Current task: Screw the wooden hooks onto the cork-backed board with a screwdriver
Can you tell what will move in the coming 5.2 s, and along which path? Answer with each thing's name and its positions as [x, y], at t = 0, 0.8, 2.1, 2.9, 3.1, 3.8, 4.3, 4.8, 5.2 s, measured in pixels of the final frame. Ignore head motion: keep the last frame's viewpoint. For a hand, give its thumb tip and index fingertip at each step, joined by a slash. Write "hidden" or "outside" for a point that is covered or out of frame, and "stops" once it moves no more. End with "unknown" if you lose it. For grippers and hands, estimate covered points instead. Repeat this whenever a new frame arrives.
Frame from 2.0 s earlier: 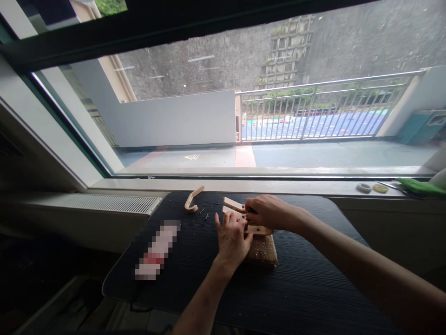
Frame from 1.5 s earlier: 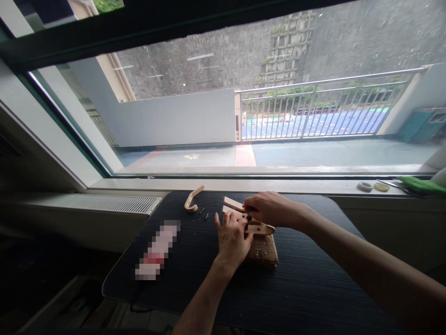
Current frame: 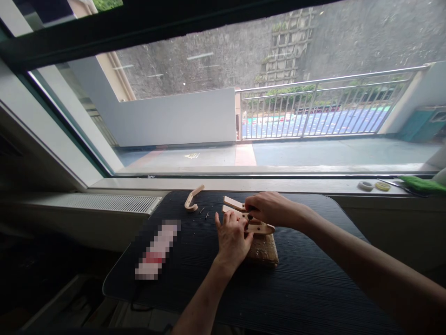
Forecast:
left hand: [252, 232]/[248, 226] [252, 233]/[248, 226] [252, 232]/[248, 226] [251, 233]/[248, 226] [251, 233]/[248, 225] [251, 233]/[249, 225] [230, 228]/[226, 216] [243, 231]/[238, 220] [242, 228]/[239, 221]

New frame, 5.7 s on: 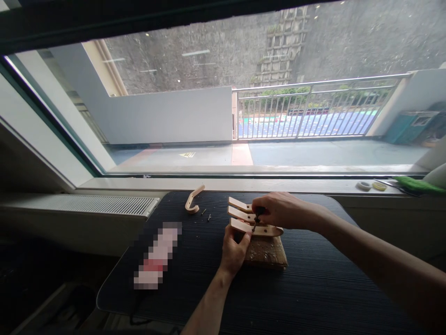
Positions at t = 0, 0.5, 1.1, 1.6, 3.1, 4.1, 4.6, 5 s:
black-handled screwdriver: [259, 213] [258, 211] [282, 255] [260, 251] [274, 235] [256, 225] [253, 224] [253, 220]
left hand: [249, 232]/[245, 222] [249, 232]/[245, 223] [249, 239]/[245, 230] stops
right hand: [260, 216]/[258, 216] [257, 215]/[260, 217] [286, 263]/[277, 243] [272, 259]/[262, 239] [273, 237]/[269, 234] [261, 226]/[257, 233] [259, 224]/[253, 233] [249, 222]/[253, 224]

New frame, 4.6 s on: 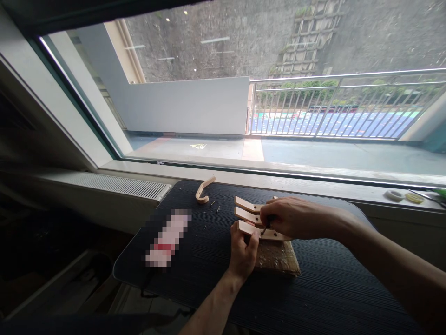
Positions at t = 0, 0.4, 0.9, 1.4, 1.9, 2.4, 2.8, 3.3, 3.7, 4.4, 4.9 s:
right hand: [275, 223]/[268, 231] [265, 219]/[267, 221] [280, 223]/[268, 228] [268, 221]/[269, 223] [268, 221]/[268, 221] [271, 217]/[269, 222] [269, 217]/[267, 215] [270, 214]/[273, 219] [276, 219]/[268, 221] [272, 218]/[266, 217] [272, 217]/[273, 219]

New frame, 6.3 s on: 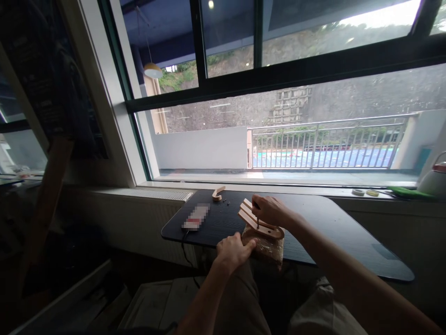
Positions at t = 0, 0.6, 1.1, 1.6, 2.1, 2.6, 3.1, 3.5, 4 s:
cork-backed board with wooden hooks: [263, 237] [261, 225] [253, 215] [253, 206] [257, 208] stops
black-handled screwdriver: [256, 210] [263, 201] [266, 206] [273, 212] [276, 231] [274, 229] stops
left hand: [257, 239]/[244, 242] [249, 222]/[246, 225] [242, 209]/[241, 208] [245, 205]/[240, 198] [252, 218]/[245, 209] stops
right hand: [254, 206]/[255, 206] [263, 203]/[262, 203] [266, 209]/[264, 207] [273, 215]/[269, 212] [276, 234]/[276, 227] [276, 232]/[274, 225] [274, 232]/[275, 225] [273, 232]/[274, 229] [272, 233]/[271, 225]

